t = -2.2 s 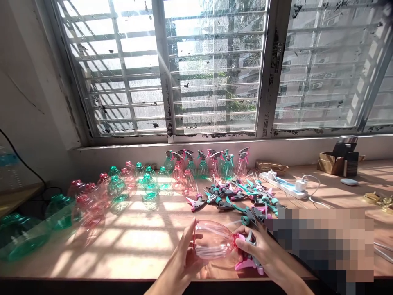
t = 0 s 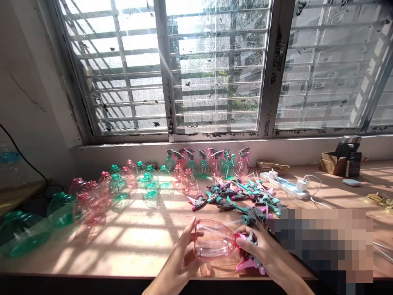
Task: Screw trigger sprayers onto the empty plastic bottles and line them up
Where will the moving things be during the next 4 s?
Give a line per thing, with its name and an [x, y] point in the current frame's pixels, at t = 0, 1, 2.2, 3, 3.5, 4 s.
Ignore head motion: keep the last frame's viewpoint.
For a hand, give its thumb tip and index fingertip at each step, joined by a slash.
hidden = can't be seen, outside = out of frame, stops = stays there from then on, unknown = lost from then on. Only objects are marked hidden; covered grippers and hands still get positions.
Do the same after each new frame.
left hand: [200, 258]/[193, 220] [202, 260]/[192, 219] stops
right hand: [236, 238]/[235, 237] [236, 240]/[235, 238] [235, 243]/[235, 238] [234, 247]/[235, 240] [234, 242]/[235, 238] [236, 237]/[237, 241]

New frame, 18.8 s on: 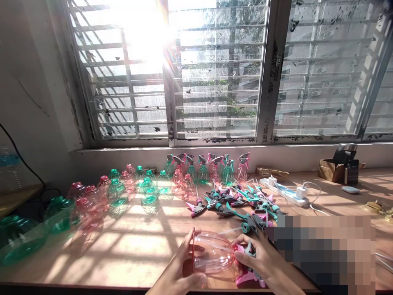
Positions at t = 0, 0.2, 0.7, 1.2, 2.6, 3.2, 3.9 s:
left hand: [201, 279]/[194, 230] [201, 279]/[195, 231] [203, 276]/[195, 229] [200, 273]/[196, 229] [202, 275]/[196, 229] [201, 271]/[196, 229] [200, 266]/[196, 229]

